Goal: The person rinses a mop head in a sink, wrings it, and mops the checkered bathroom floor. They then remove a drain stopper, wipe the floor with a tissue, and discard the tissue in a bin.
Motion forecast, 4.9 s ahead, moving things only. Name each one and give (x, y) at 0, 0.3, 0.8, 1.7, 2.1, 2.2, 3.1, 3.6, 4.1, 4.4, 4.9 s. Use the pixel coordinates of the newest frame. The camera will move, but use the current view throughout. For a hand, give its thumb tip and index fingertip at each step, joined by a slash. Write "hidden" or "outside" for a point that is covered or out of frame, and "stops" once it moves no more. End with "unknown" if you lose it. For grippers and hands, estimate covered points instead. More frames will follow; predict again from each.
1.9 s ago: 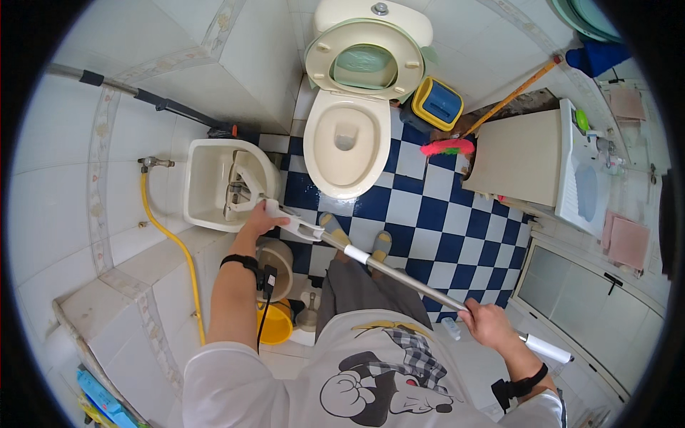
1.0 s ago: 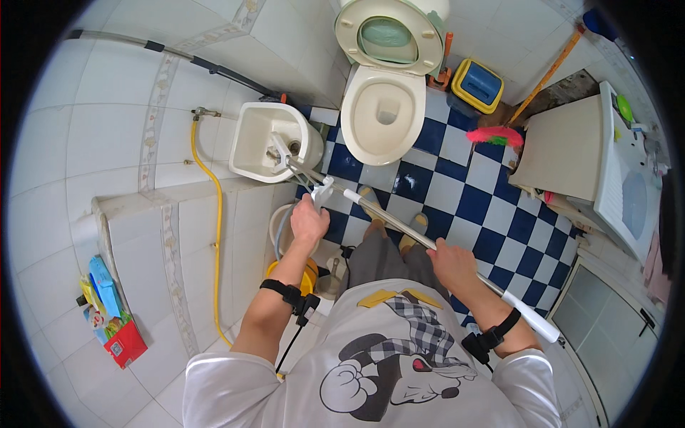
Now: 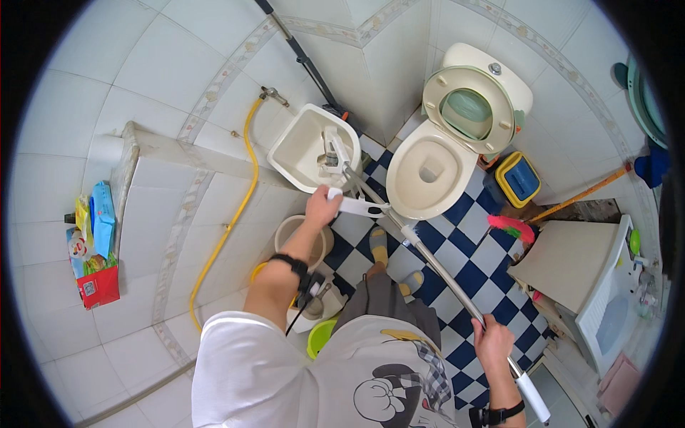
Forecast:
sponge mop with silver pole and white lever: (410, 234) (380, 218) (366, 203) (291, 68) (236, 60) (229, 59) stops
left hand: (341, 198)/(331, 192) (345, 237)/(334, 232) (326, 224)/(317, 214) (305, 131)/(299, 118) (279, 115)/(270, 113) (277, 113)/(266, 112) (326, 171)/(324, 170) (328, 171)/(330, 172) (331, 173)/(330, 172) (329, 171)/(328, 170) (338, 162)/(336, 160)
right hand: (476, 320)/(484, 324) (457, 294)/(468, 297) (487, 280)/(499, 279) (576, 192)/(591, 141) (488, 254)/(493, 234) (481, 269)/(486, 252) (438, 386)/(434, 388) (405, 398)/(401, 401) (400, 390)/(396, 394) (400, 390)/(396, 394) (417, 240)/(415, 243)

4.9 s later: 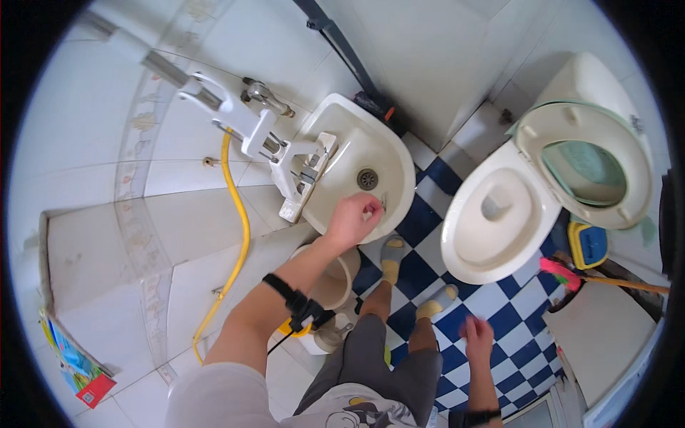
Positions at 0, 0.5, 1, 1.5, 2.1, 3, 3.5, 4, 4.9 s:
small clear plastic scrap: (375, 207) (531, 427) hidden hidden outside outside outside (423, 371) (342, 189)
left hand: (380, 212)/(376, 208) outside unknown
right hand: (468, 324)/(465, 326) (570, 409)/(544, 403) unknown

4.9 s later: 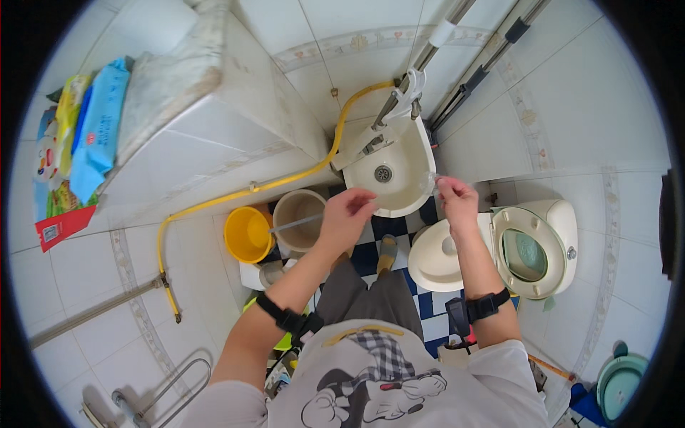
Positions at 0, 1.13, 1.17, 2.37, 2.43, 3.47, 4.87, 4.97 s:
small clear plastic scrap: (431, 181) hidden hidden hidden hidden (383, 218) hidden hidden
white toilet paper roll: (155, 24) hidden hidden hidden hidden hidden (164, 38) (150, 41)
left hand: (372, 207)/(373, 198) (318, 278)/(316, 275) (319, 277)/(317, 274) (334, 263)/(334, 260) (337, 259)/(337, 255) (374, 230)/(374, 213) (262, 275)/(266, 268) (256, 279)/(260, 272)
right hand: (440, 180)/(436, 179) (396, 180)/(393, 176) (397, 180)/(394, 176) (393, 185)/(395, 184) (392, 192)/(395, 191) (395, 215)/(396, 215) (140, 23)/(145, 18) (137, 31)/(145, 28)

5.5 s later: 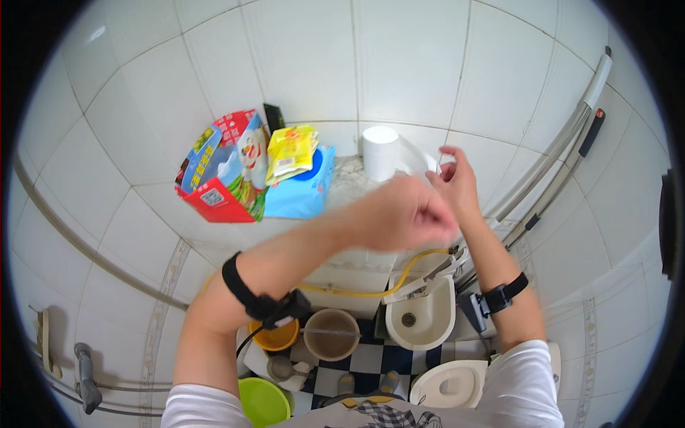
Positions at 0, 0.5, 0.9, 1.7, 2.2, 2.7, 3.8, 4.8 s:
crumpled white tissue: hidden (414, 170) (412, 176) (477, 283) (465, 336) (512, 413) outside outside
left hand: (444, 234)/(445, 233) (447, 130)/(454, 128) (446, 142)/(448, 142) (478, 279)/(481, 274) (463, 343)/(479, 330) (494, 413)/(508, 389) outside outside
right hand: (429, 171)/(436, 160) (422, 185)/(423, 182) (422, 201)/(425, 198) (495, 278)/(486, 267) (472, 344)/(470, 334) (521, 419)/(524, 412) outside outside

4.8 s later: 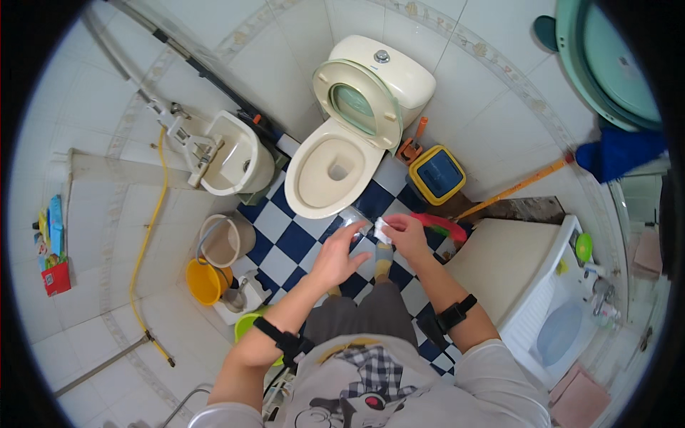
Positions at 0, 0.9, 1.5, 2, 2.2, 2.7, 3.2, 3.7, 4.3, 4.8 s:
white toilet paper roll: (54, 172) (54, 172) (54, 172) (54, 172) (56, 169) (55, 169) (94, 199) (114, 203) (50, 186) (50, 193)
flat white tissue sheet: hidden hidden hidden hidden hidden hidden hidden (107, 163) (166, 178) (166, 194)
blue swing lid of yellow-rimmed bin: (439, 174) (451, 169) (440, 171) stops
left hand: (365, 252)/(360, 228) (333, 288)/(327, 281) (214, 231)/(205, 228) (57, 174)/(46, 191) (61, 163)/(48, 186) (59, 161)/(43, 182) (81, 214)/(78, 181) (103, 205)/(99, 193) (57, 173)/(36, 195) (78, 267)/(109, 182)
right hand: (384, 228)/(385, 222) (439, 193)/(442, 190) (434, 223)/(437, 224) (366, 207)/(368, 209) (323, 193)/(327, 193) (219, 175)/(221, 174) (103, 145)/(102, 159) (103, 151)/(108, 149) (159, 154)/(167, 149) (172, 181)/(175, 165)

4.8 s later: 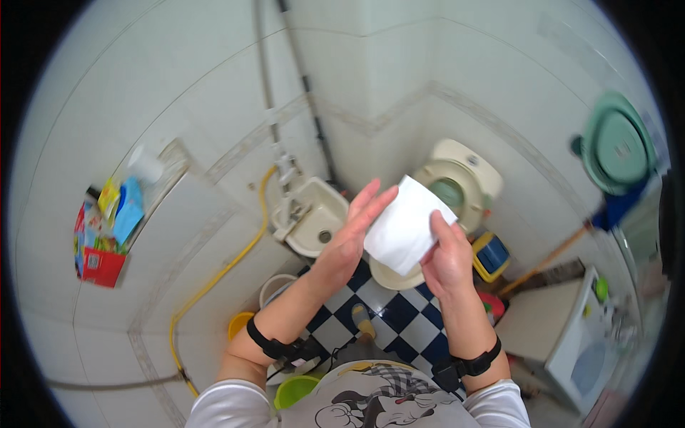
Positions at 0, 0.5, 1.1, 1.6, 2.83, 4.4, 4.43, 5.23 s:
flat white tissue sheet: (407, 225) (576, 385) (589, 427) hidden (590, 421) hidden hidden hidden
left hand: (359, 251)/(391, 191) outside/(580, 388) unknown
right hand: (437, 214)/(420, 205) (565, 395)/(567, 384) outside unknown

